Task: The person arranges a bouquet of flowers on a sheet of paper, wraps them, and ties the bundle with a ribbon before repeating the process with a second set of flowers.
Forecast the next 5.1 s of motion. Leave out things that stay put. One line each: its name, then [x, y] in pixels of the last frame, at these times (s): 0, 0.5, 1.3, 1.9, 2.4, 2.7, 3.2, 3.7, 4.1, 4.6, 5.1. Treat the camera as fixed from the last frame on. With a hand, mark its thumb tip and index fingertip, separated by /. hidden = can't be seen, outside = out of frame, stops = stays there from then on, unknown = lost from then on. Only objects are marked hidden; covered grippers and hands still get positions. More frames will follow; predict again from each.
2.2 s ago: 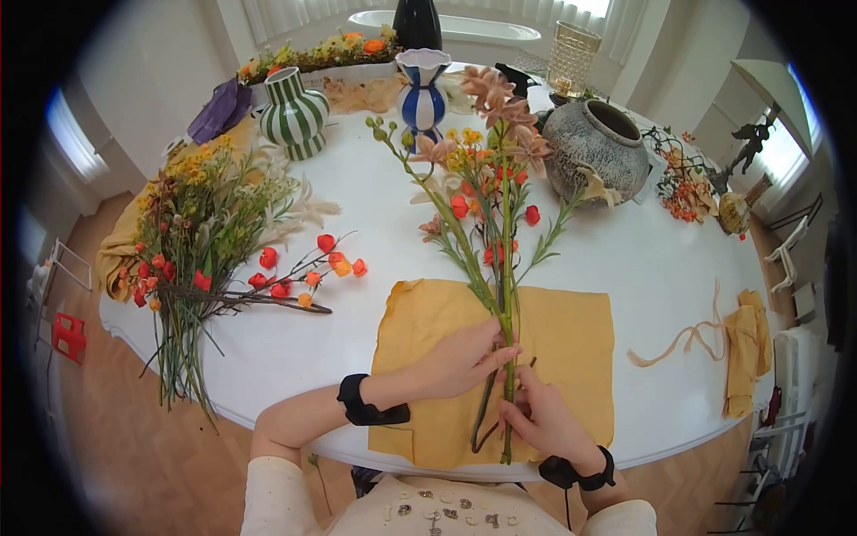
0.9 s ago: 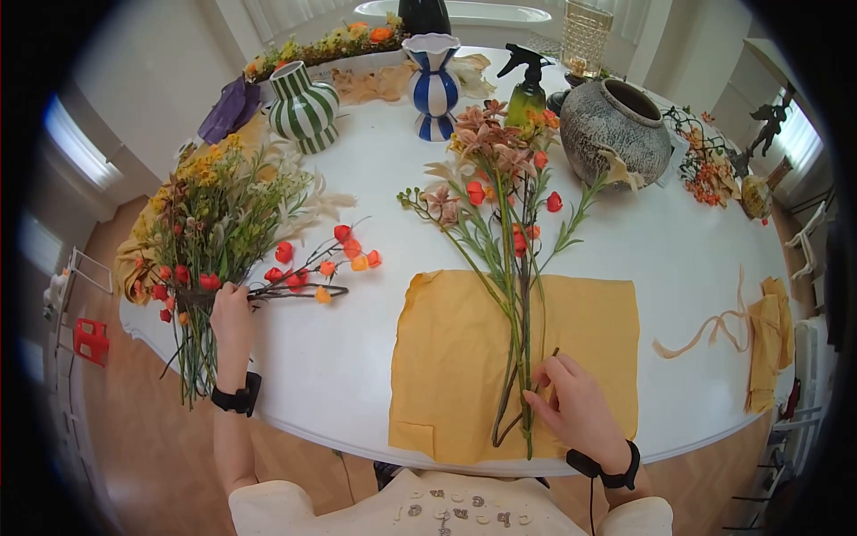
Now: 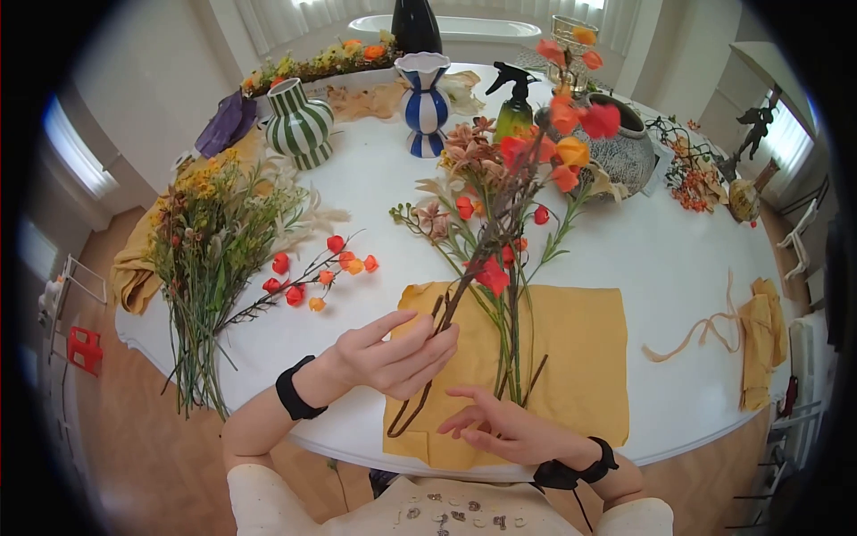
red and orange flower branch with bent stem: [485, 252] [503, 247] [503, 270] stops
red and orange flower branch: [293, 281] [293, 281] [293, 281] [286, 285] [219, 199] [169, 151] [393, 179] [523, 174] [541, 249] [532, 244] [531, 244]
left hand: [435, 345]/[440, 338] [495, 339]/[516, 322] [472, 366]/[498, 336] [252, 318]/[249, 313] [226, 246]/[224, 246] [191, 192]/[203, 197] [396, 197]/[413, 229] [508, 172]/[521, 176] [502, 372]/[563, 343] [504, 373]/[534, 347] [500, 377]/[532, 348]
right hand: [462, 434]/[450, 394] [505, 396]/[507, 398] [506, 397]/[524, 386] [538, 393]/[550, 393] [536, 396]/[549, 392] [531, 396]/[546, 393] [536, 401]/[550, 382] [540, 382]/[536, 388] [533, 369]/[538, 363] [614, 357]/[637, 338] [616, 364]/[609, 327]

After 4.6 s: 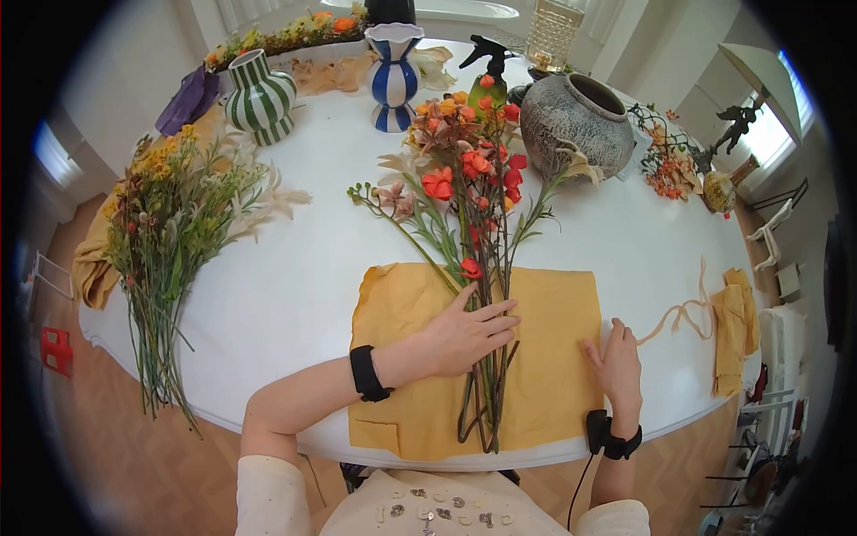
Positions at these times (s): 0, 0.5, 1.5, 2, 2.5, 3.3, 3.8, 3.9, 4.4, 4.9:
yellow wrapping paper sheet: [477, 366] [485, 363] [483, 366] [471, 364] [429, 367] [424, 361] [433, 368] stops
left hand: [474, 359]/[506, 332] [470, 363]/[504, 333] [475, 354]/[506, 342] [468, 357]/[490, 337] [385, 295]/[368, 258] [361, 287]/[363, 251] [458, 291]/[445, 288] [451, 277]/[445, 285] [445, 263]/[451, 273] [432, 292]/[422, 288]
right hand: [589, 342]/[613, 324] [595, 352]/[586, 312] [581, 335]/[591, 308] [473, 365]/[468, 290] [430, 380]/[416, 342] [440, 419]/[448, 398] [460, 497]/[445, 426] [474, 487]/[476, 419] [474, 459]/[478, 443] [474, 420]/[471, 408]

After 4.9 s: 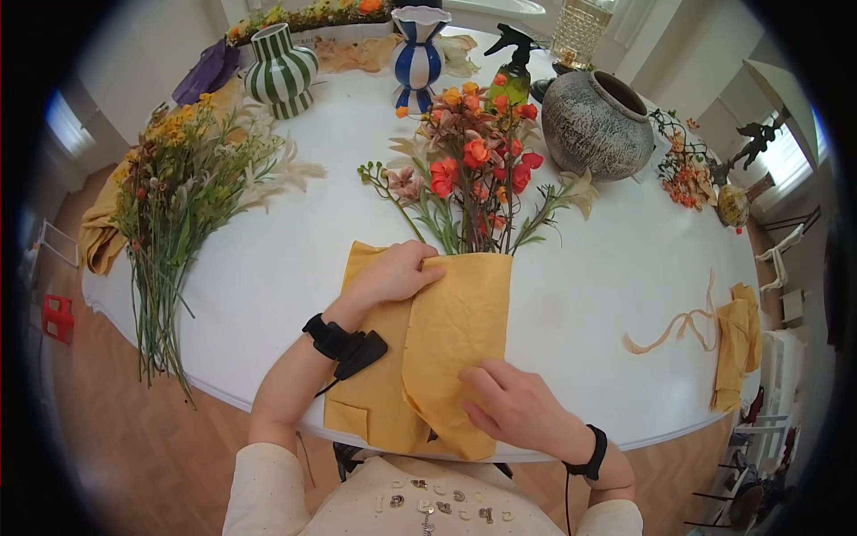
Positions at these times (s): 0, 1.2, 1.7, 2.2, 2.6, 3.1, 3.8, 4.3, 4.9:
bouquet of mixed flowers: [475, 204] [475, 204] [475, 204] [475, 204] [494, 204] [494, 202] [490, 203] stops
yellow wrapping paper sheet: [431, 352] [426, 351] [434, 355] [482, 357] [503, 370] [516, 365] [506, 372] [526, 368] [533, 357]
left hand: [441, 274]/[432, 270] [438, 275]/[430, 273] [388, 276]/[376, 267] [497, 251]/[507, 272] [525, 273]/[526, 278] [476, 301]/[516, 247] [495, 288]/[495, 288] [474, 278]/[480, 279] [494, 268]/[476, 265]
right hand: [474, 407]/[473, 395] [434, 409]/[440, 398] [439, 418]/[445, 410] [461, 402]/[456, 391] [541, 304]/[506, 301] [535, 350]/[509, 324] [518, 372]/[491, 362] [564, 345]/[547, 337] [572, 296]/[556, 294]

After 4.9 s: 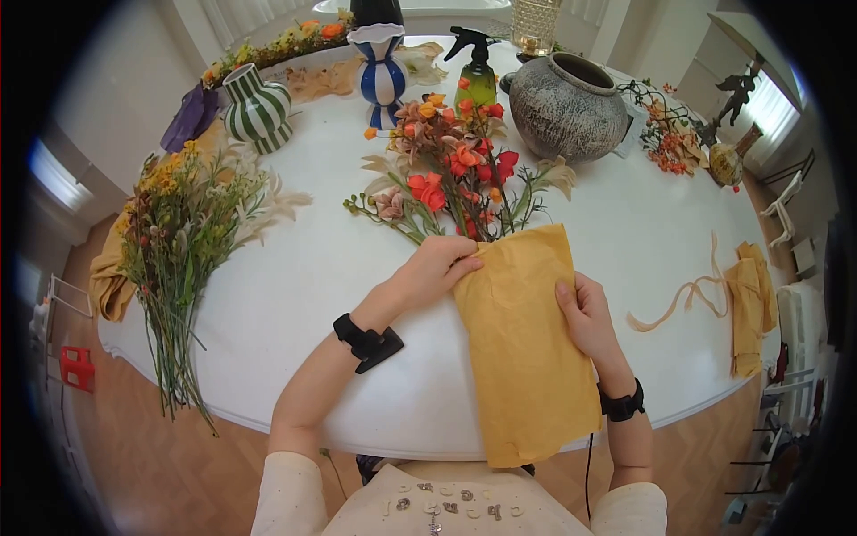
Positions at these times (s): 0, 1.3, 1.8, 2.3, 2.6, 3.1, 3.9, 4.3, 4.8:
bouquet of mixed flowers: [465, 201] [465, 203] [463, 205] [463, 204] [463, 203] [459, 202] [467, 197] [446, 185] [436, 176]
yellow wrapping paper sheet: [528, 348] [525, 355] [535, 349] [539, 353] [533, 356] [535, 352] [542, 354] [507, 342] [490, 336]
left hand: [477, 267]/[459, 266] [486, 275]/[497, 278] [478, 285]/[458, 287] [497, 270]/[464, 279] [483, 284]/[473, 279] [483, 277]/[445, 275] [533, 312]/[531, 299] [488, 301]/[499, 286] [469, 304]/[485, 282]
right hand: [557, 283]/[543, 283] [543, 298]/[525, 298] [561, 279]/[546, 282] [566, 291]/[557, 300] [552, 282]/[548, 274] [545, 266]/[555, 282] [528, 266]/[520, 266] [524, 252]/[517, 257] [524, 309]/[536, 299]

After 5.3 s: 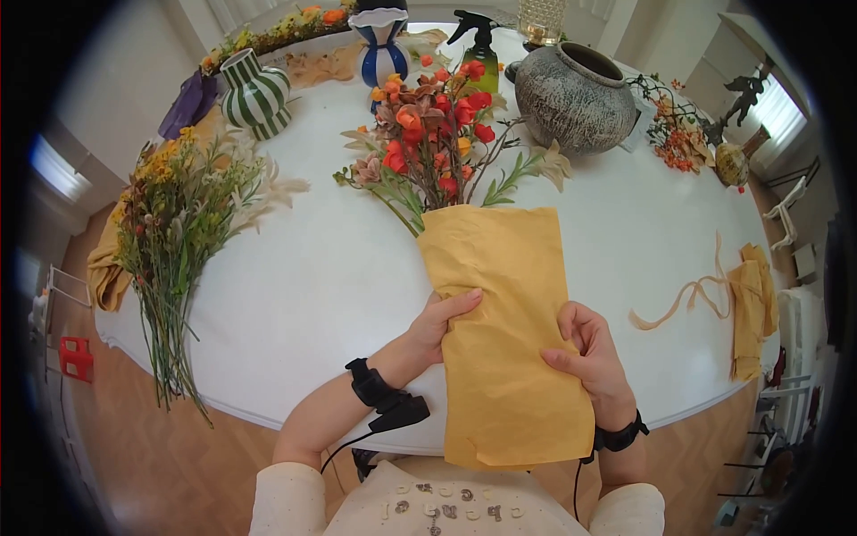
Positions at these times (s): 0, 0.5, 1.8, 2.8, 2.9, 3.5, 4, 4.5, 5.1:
bouquet of mixed flowers: [439, 165] [435, 164] [458, 170] [425, 174] [424, 174] [415, 174] [425, 183] [434, 188] [440, 190]
yellow wrapping paper sheet: [505, 336] [480, 344] [486, 339] [444, 339] [443, 339] [435, 348] [447, 360] [453, 360] [451, 353]
peach ribbon: [687, 285] [687, 285] [687, 285] [685, 297] [684, 297] [586, 327] [584, 338] [586, 339] [415, 337]
left hand: [472, 291]/[492, 273] [465, 278]/[495, 278] [499, 329]/[522, 302] [490, 328]/[501, 314] [490, 327]/[501, 315] [486, 333]/[500, 313] [493, 352]/[508, 326] [493, 345]/[502, 324] [349, 316]/[331, 342]
right hand: [543, 353]/[567, 334] [510, 349]/[497, 315] [474, 398]/[466, 360] [655, 299]/[657, 295] [643, 294]/[648, 293] [494, 342]/[475, 313] [478, 344]/[468, 313] [495, 343]/[480, 327] [512, 350]/[518, 355]

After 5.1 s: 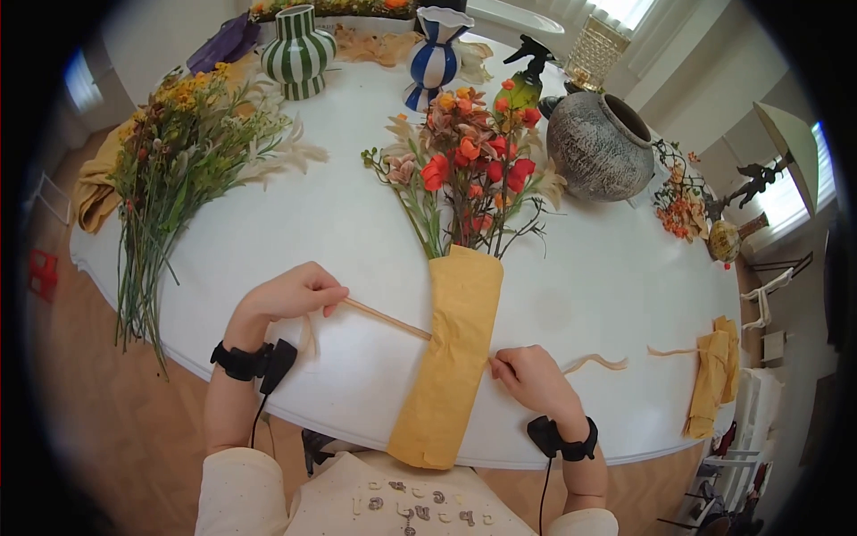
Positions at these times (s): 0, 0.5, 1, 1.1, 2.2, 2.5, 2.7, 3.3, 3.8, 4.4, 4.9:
peach ribbon: [415, 331] [426, 347] hidden hidden [498, 331] [471, 335] [474, 319] [492, 315] [492, 339] [478, 337] [495, 339]
left hand: [347, 296]/[322, 318] [376, 382]/[355, 387] [516, 439]/[531, 435] [534, 409]/[564, 401] [417, 357]/[421, 358] [469, 318]/[485, 315] [470, 299]/[483, 298] [467, 319]/[498, 308] [477, 299]/[447, 298] [402, 273]/[388, 268] [450, 293]/[449, 277]
right hand: [497, 364]/[500, 370] [518, 401]/[526, 400] [471, 391]/[447, 388] [465, 370]/[451, 369] [480, 339]/[473, 348] [470, 366]/[467, 360] [481, 347]/[474, 332] [496, 318]/[509, 313] [506, 366]/[522, 355] [545, 372]/[551, 365] [538, 356]/[546, 359]

